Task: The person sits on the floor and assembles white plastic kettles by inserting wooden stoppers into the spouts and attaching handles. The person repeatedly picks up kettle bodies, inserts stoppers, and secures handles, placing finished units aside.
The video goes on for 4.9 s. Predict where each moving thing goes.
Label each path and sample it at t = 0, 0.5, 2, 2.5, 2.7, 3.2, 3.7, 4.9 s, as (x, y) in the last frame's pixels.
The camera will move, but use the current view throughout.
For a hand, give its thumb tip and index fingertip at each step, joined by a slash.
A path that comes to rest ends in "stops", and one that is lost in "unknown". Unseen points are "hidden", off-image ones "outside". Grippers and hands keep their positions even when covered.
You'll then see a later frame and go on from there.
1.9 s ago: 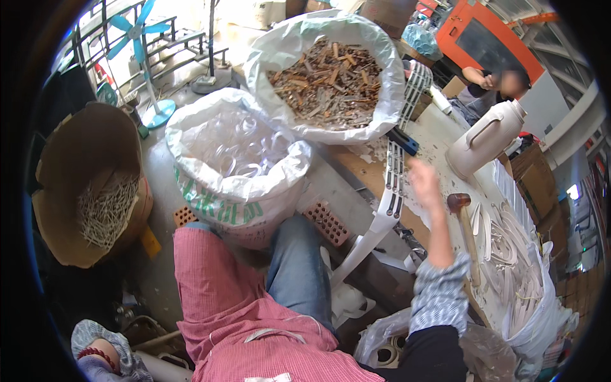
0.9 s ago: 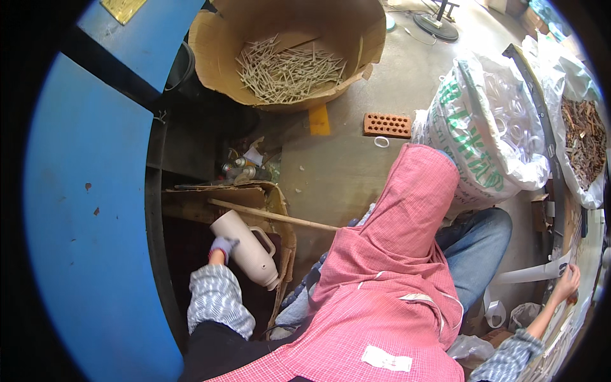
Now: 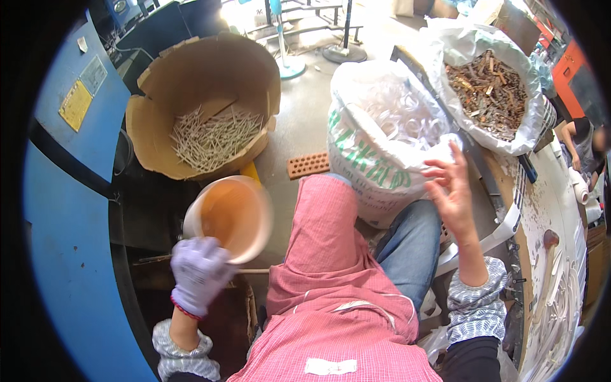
white plastic kettle body: (227, 220) (402, 217) (380, 227) (319, 141) (300, 157) (215, 97) (472, 179) (440, 168)
translucent plastic ring: hidden hidden hidden hidden hidden (414, 140) (519, 170) hidden
left hand: (235, 264)/(225, 262) (390, 184)/(403, 152) (388, 186)/(386, 143) (267, 88)/(261, 75) (250, 148)/(254, 122) (217, 36)/(212, 8) (486, 214)/(519, 158) (471, 221)/(502, 180)
right hand: (425, 183)/(448, 140) (410, 231)/(438, 196) (398, 208)/(412, 206) (356, 213)/(353, 195) (378, 125)/(377, 122) (410, 133)/(408, 135) (525, 177)/(518, 150) (502, 211)/(495, 206)

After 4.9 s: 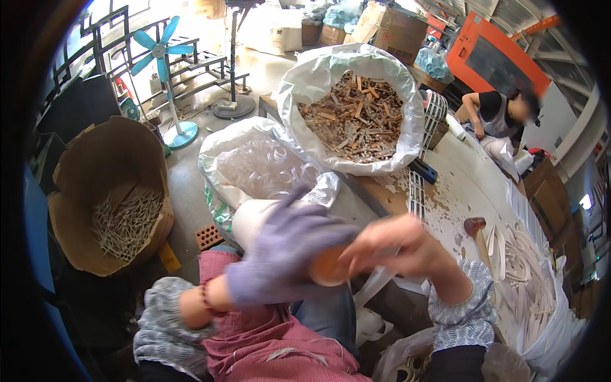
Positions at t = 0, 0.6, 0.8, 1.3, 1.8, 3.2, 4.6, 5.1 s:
white plastic kettle body: (282, 239) (284, 316) (300, 329) (290, 332) (292, 333) (275, 333) (399, 262) (388, 262)
copper-colored handle trim strip: hidden hidden (370, 140) (281, 288) hidden (273, 291) (414, 223) (410, 220)
wooden-handled mallet: (480, 246) (480, 246) (480, 246) (480, 246) (480, 246) (480, 246) (467, 238) (461, 232)
left hand: (334, 279)/(352, 233) (241, 296)/(243, 263) (284, 297)/(289, 281) (276, 301)/(281, 286) (280, 288)/(274, 295) (257, 302)/(252, 277) (351, 202)/(353, 200) (334, 212)/(346, 185)
right hand: (361, 264)/(351, 261) (347, 146)/(352, 144) (368, 142)/(371, 138) (295, 293)/(291, 284) (291, 292)/(294, 290) (274, 301)/(268, 289) (458, 228)/(474, 219) (458, 235)/(466, 230)

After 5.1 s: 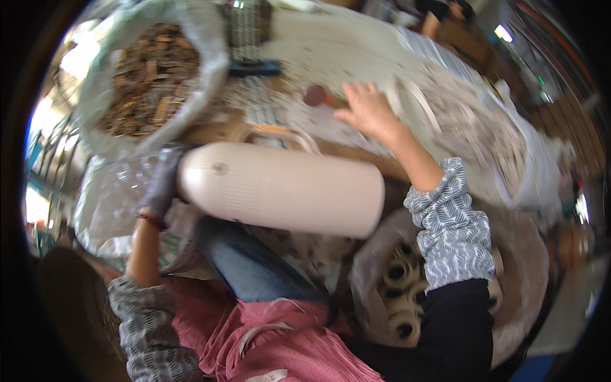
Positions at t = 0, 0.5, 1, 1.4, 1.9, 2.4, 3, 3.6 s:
white plastic kettle body: (280, 189) (236, 279) (232, 247) (176, 275) (186, 338) (151, 320) (179, 339) (208, 359)
copper-colored handle trim strip: (272, 131) (229, 217) (187, 192) (148, 237) hidden hidden hidden hidden
wooden-handled mallet: (342, 107) (376, 106) stops
round white kettle base cap: hidden hidden (378, 217) (221, 235) hidden hidden hidden hidden
white U-shaped carry handle: (411, 95) (411, 95) (411, 95) (411, 95) (411, 95) (406, 95) (255, 122) (132, 287)
left hand: (188, 186)/(183, 151) (138, 222)/(142, 203) (146, 274)/(140, 257) (150, 316)/(140, 302) (134, 374)/(110, 358) (148, 351)/(125, 344) (218, 372)/outside (153, 340)/(161, 327)
right hand: (332, 116)/(344, 102) (397, 275)/(400, 275) (402, 234)/(394, 206) (240, 280)/(230, 250) (212, 271)/(212, 270) (422, 113)/(428, 109) (301, 165)/(291, 142) (190, 299)/(177, 283)

